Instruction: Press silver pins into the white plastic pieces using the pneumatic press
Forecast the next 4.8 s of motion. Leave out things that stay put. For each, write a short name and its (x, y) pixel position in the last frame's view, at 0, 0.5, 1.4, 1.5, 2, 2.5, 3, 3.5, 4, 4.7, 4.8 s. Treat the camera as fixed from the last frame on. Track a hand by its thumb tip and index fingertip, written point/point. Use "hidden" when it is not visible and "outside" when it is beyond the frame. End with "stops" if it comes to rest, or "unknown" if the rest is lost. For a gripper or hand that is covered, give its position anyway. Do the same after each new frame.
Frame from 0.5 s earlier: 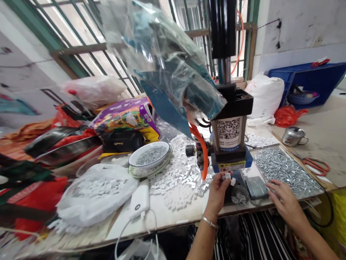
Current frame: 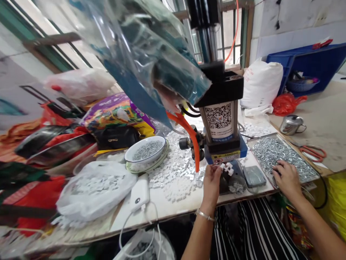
left hand: (221, 168)/(220, 169) (234, 193)/(236, 192) (237, 191)/(235, 190) (238, 191)/(235, 191) (238, 191)/(236, 191) (237, 191)/(236, 191) (235, 190)/(235, 189) (210, 183)/(211, 179) (210, 175)/(209, 172) (233, 196)/(230, 192) (232, 194)/(230, 192)
right hand: (273, 170)/(272, 169) (277, 169)/(277, 170) (240, 187)/(239, 187) (239, 187)/(238, 187) (239, 185)/(237, 186) (238, 187)/(235, 188) (237, 186)/(235, 188) (246, 184)/(244, 186) (241, 192)/(239, 191) (236, 191)/(232, 196) (236, 193)/(229, 194)

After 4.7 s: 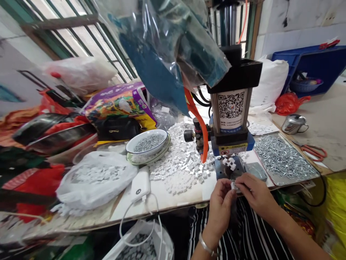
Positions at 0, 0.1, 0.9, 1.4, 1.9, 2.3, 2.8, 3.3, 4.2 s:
white plastic cross-shaped assembly: (230, 163) (230, 163) (230, 163) (228, 163) (228, 163) (227, 163) (229, 162) (229, 163) (229, 171)
small white plastic piece: (233, 185) (232, 184) (234, 175) hidden hidden hidden hidden hidden hidden
left hand: (235, 189)/(232, 186) (234, 187)/(232, 185) (230, 175)/(228, 175) (230, 165)/(228, 160) (230, 166)/(228, 160) (231, 165)/(228, 160) (232, 164)/(230, 160) (231, 164)/(230, 161) (228, 171)/(225, 170)
right hand: (238, 184)/(234, 189) (239, 186)/(231, 186) (237, 177)/(232, 173) (233, 162)/(229, 161) (232, 161)/(229, 160) (231, 163)/(227, 163) (234, 165)/(226, 162) (258, 181)/(253, 176) (267, 164)/(264, 160)

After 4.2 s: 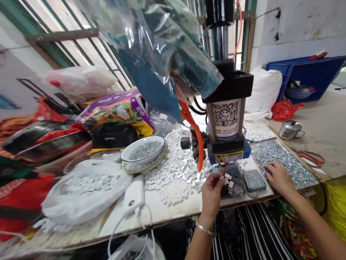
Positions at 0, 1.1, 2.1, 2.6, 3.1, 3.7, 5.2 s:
white plastic cross-shaped assembly: (228, 180) (230, 177) (228, 171) stops
silver pin: hidden hidden hidden (271, 169) (246, 191) (238, 191) (236, 191)
left hand: (226, 180)/(223, 178) (227, 182)/(226, 180) (227, 192)/(227, 188) (234, 195)/(239, 196) (233, 195)/(236, 194) (235, 198)/(238, 195) (236, 194)/(237, 195)
right hand: (267, 172)/(263, 167) (267, 171)/(265, 170) (269, 170)/(268, 171) (270, 168)/(273, 170) (247, 190)/(247, 193) (239, 189)/(238, 192) (238, 191)/(237, 193)

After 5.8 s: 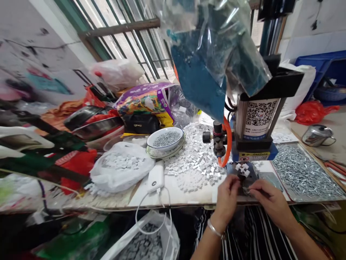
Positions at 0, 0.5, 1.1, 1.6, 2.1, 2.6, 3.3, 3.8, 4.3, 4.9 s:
small white plastic piece: hidden hidden (243, 192) (247, 187) (249, 168) hidden hidden hidden hidden hidden
left hand: (235, 181)/(237, 180) (224, 180)/(226, 176) (245, 195)/(247, 191) (248, 189)/(247, 186) (241, 171)/(237, 166) (244, 170)/(241, 165) (245, 170)/(242, 164) (246, 169)/(243, 164) (245, 169)/(242, 166) (241, 180)/(239, 176)
right hand: (251, 190)/(250, 193) (250, 190)/(248, 193) (249, 189)/(248, 194) (254, 191)/(244, 184) (253, 171)/(249, 168) (245, 167)/(240, 168) (246, 169)/(238, 168) (252, 172)/(245, 166) (274, 192)/(270, 186) (292, 185)/(286, 182)

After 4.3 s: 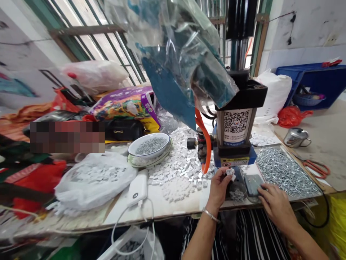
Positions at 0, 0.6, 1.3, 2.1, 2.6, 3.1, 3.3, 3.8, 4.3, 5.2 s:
white plastic cross-shaped assembly: (231, 173) (231, 183) (230, 180) (230, 173) stops
silver pin: hidden hidden hidden hidden hidden (273, 184) (251, 194) (239, 197) hidden hidden
left hand: (232, 175)/(230, 172) (228, 187)/(227, 183) (225, 183)/(225, 182) (224, 175)/(231, 173) (223, 187)/(227, 185) (232, 196)/(236, 196) (231, 195)/(235, 195) (234, 201)/(237, 203) (238, 202)/(238, 209) (235, 203)/(232, 198)
right hand: (261, 196)/(257, 190) (277, 187)/(272, 185) (276, 183)/(273, 177) (276, 181)/(274, 179) (278, 180)/(277, 182) (275, 185)/(273, 185) (257, 193)/(255, 196) (245, 197)/(241, 201) (243, 207)/(239, 207) (238, 197)/(234, 199)

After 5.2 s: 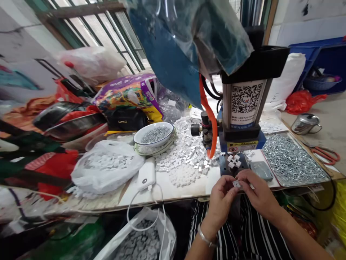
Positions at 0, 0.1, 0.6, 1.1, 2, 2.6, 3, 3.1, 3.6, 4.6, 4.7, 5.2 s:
small white plastic piece: (237, 184) (237, 185) (240, 185) (245, 170) hidden hidden hidden hidden hidden hidden hidden hidden
left hand: (239, 187)/(236, 183) (239, 188)/(235, 184) (243, 187)/(238, 187) (227, 173)/(224, 167) (235, 165)/(231, 156) (237, 161)/(235, 157) (237, 160)/(236, 159) (238, 161)/(236, 159) (225, 150)/(226, 156) (199, 223)/(203, 220) (202, 201)/(206, 198) (210, 176)/(211, 175)
right hand: (242, 181)/(238, 183) (242, 182)/(237, 184) (246, 195)/(239, 189) (248, 175)/(247, 170) (237, 160)/(232, 161) (252, 169)/(245, 162) (262, 182)/(257, 176) (261, 181)/(257, 177) (280, 170)/(276, 167) unknown

